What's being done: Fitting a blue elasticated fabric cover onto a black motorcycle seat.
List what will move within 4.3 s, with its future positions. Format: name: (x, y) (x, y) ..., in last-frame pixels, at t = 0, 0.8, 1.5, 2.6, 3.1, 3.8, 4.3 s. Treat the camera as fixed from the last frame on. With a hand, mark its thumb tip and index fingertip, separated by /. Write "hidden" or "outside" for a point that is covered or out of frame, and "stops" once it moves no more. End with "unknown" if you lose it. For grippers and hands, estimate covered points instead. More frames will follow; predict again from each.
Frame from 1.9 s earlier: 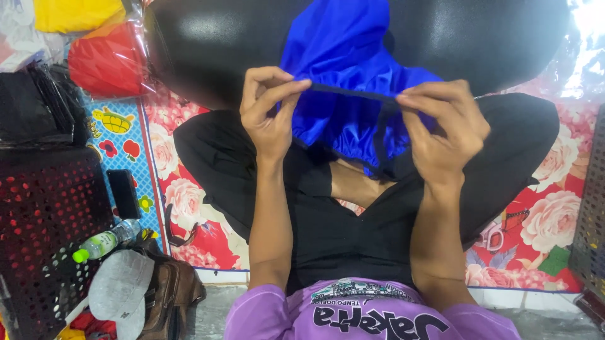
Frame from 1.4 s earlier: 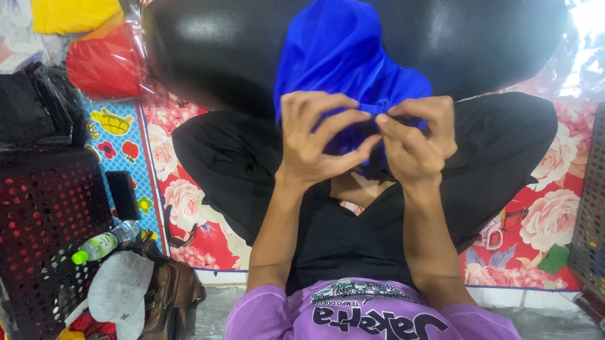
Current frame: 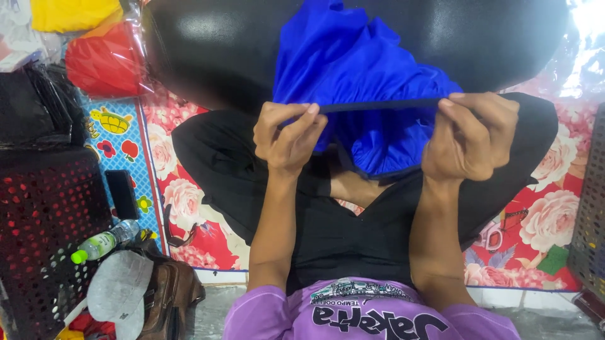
left hand: (313, 105)/(316, 108) (307, 94)/(302, 87) (309, 92)/(310, 101) (341, 126)/(322, 124) (340, 104)/(338, 110) (308, 96)/(306, 102) (333, 106)/(335, 97)
right hand: (446, 90)/(443, 105) (465, 72)/(468, 75) (441, 88)/(438, 89) (438, 98)/(445, 106) (395, 91)/(400, 103) (471, 77)/(475, 92) (407, 99)/(411, 83)

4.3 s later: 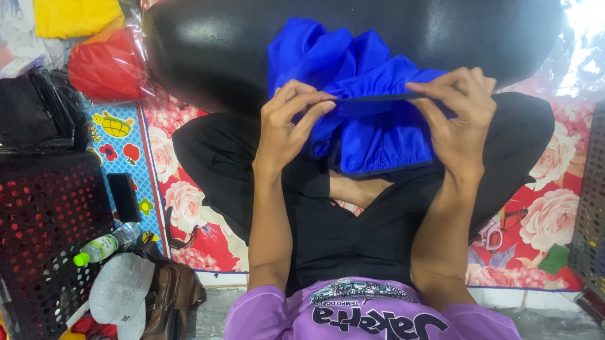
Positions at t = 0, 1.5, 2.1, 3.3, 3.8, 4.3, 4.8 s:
left hand: (331, 107)/(333, 98) (290, 104)/(297, 110) (355, 107)/(362, 111) (305, 96)/(298, 100) (340, 114)/(338, 101) (313, 91)/(318, 104) (306, 94)/(317, 92)
right hand: (405, 99)/(408, 83) (420, 100)/(425, 107) (399, 106)/(407, 116) (455, 73)/(457, 81) (393, 97)/(400, 89) (421, 85)/(417, 112) (413, 85)/(408, 82)

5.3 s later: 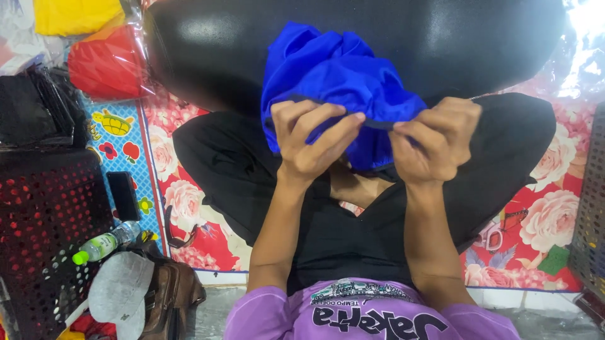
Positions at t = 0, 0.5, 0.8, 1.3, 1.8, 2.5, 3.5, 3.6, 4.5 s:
blue elasticated fabric cover: (338, 90) (349, 93) (353, 95) (339, 94) (341, 97) (346, 91) (354, 90) (356, 90) (346, 92)
left hand: (357, 115)/(360, 115) (320, 102)/(317, 111) (305, 94)/(303, 98) (336, 102)/(336, 92) (322, 95)/(324, 108) (306, 106)/(309, 104) (322, 101)/(319, 103) (315, 97)/(313, 97) (335, 97)/(332, 100)
right hand: (396, 112)/(400, 124) (435, 92)/(432, 104) (462, 77)/(463, 88) (388, 110)/(394, 100) (413, 88)/(410, 109) (409, 93)/(413, 99) (430, 86)/(428, 100) (438, 82)/(437, 90) (390, 109)/(390, 110)

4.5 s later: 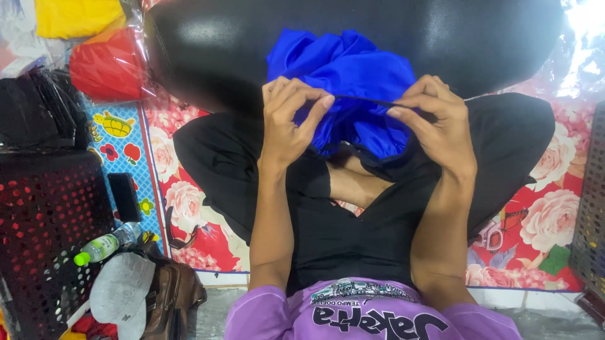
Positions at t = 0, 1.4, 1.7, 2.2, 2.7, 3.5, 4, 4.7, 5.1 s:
blue elasticated fabric cover: (345, 91) (345, 83) (342, 84) (366, 91) (363, 93) (363, 95) (359, 96) (353, 92) (363, 85)
left hand: (334, 96)/(331, 99) (364, 122)/(352, 104) (343, 103)/(343, 113) (316, 99)/(315, 106) (328, 102)/(327, 91) (320, 91)/(320, 95) (326, 90)/(333, 90) (343, 99)/(346, 111) (323, 118)/(320, 123)
right hand: (390, 108)/(390, 109) (411, 96)/(413, 112) (389, 96)/(393, 112) (445, 82)/(450, 81) (421, 90)/(430, 77) (436, 85)/(435, 88) (396, 87)/(401, 92) (377, 96)/(381, 107) (432, 106)/(432, 114)

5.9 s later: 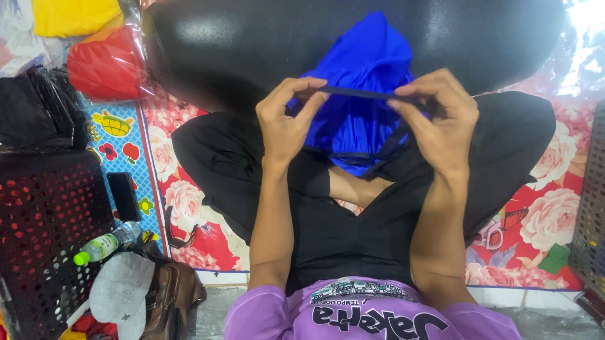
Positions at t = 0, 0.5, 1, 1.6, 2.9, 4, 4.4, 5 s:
blue elasticated fabric cover: (361, 94) (355, 98) (355, 96) (351, 97) (345, 89) (359, 90) (352, 93) (353, 93)
left hand: (326, 88)/(323, 81) (318, 97)/(319, 95) (321, 105)/(320, 103) (307, 95)/(307, 104) (351, 101)/(352, 108) (310, 91)/(310, 90) (331, 97)/(331, 95) (328, 95)/(327, 94)
right hand: (389, 96)/(398, 91) (395, 117)/(387, 104) (383, 112)/(383, 109) (406, 94)/(399, 118) (379, 96)/(379, 102) (445, 76)/(447, 81) (396, 99)/(396, 94) (414, 85)/(414, 87)

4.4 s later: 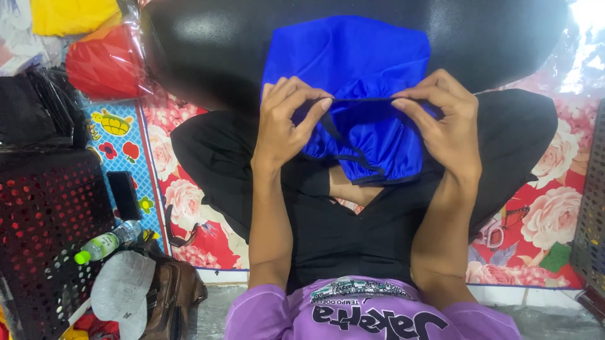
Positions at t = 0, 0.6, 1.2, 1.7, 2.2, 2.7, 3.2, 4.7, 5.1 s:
blue elasticated fabric cover: (352, 93) (353, 93) (349, 85) (341, 88) (363, 93) (368, 98) (359, 99) (365, 91) (360, 95)
left hand: (330, 97)/(331, 95) (327, 94)/(327, 93) (341, 122)/(328, 121) (326, 104)/(323, 105) (320, 103)/(318, 107) (306, 96)/(304, 100) (336, 112)/(338, 103) (379, 107)/(382, 106) (354, 83)/(355, 92)
right hand: (396, 99)/(396, 93) (414, 85)/(414, 86) (416, 102)/(424, 111) (398, 94)/(399, 101) (448, 87)/(442, 106) (462, 81)/(468, 92) (392, 118)/(398, 106) (438, 99)/(421, 128) (406, 89)/(399, 106)

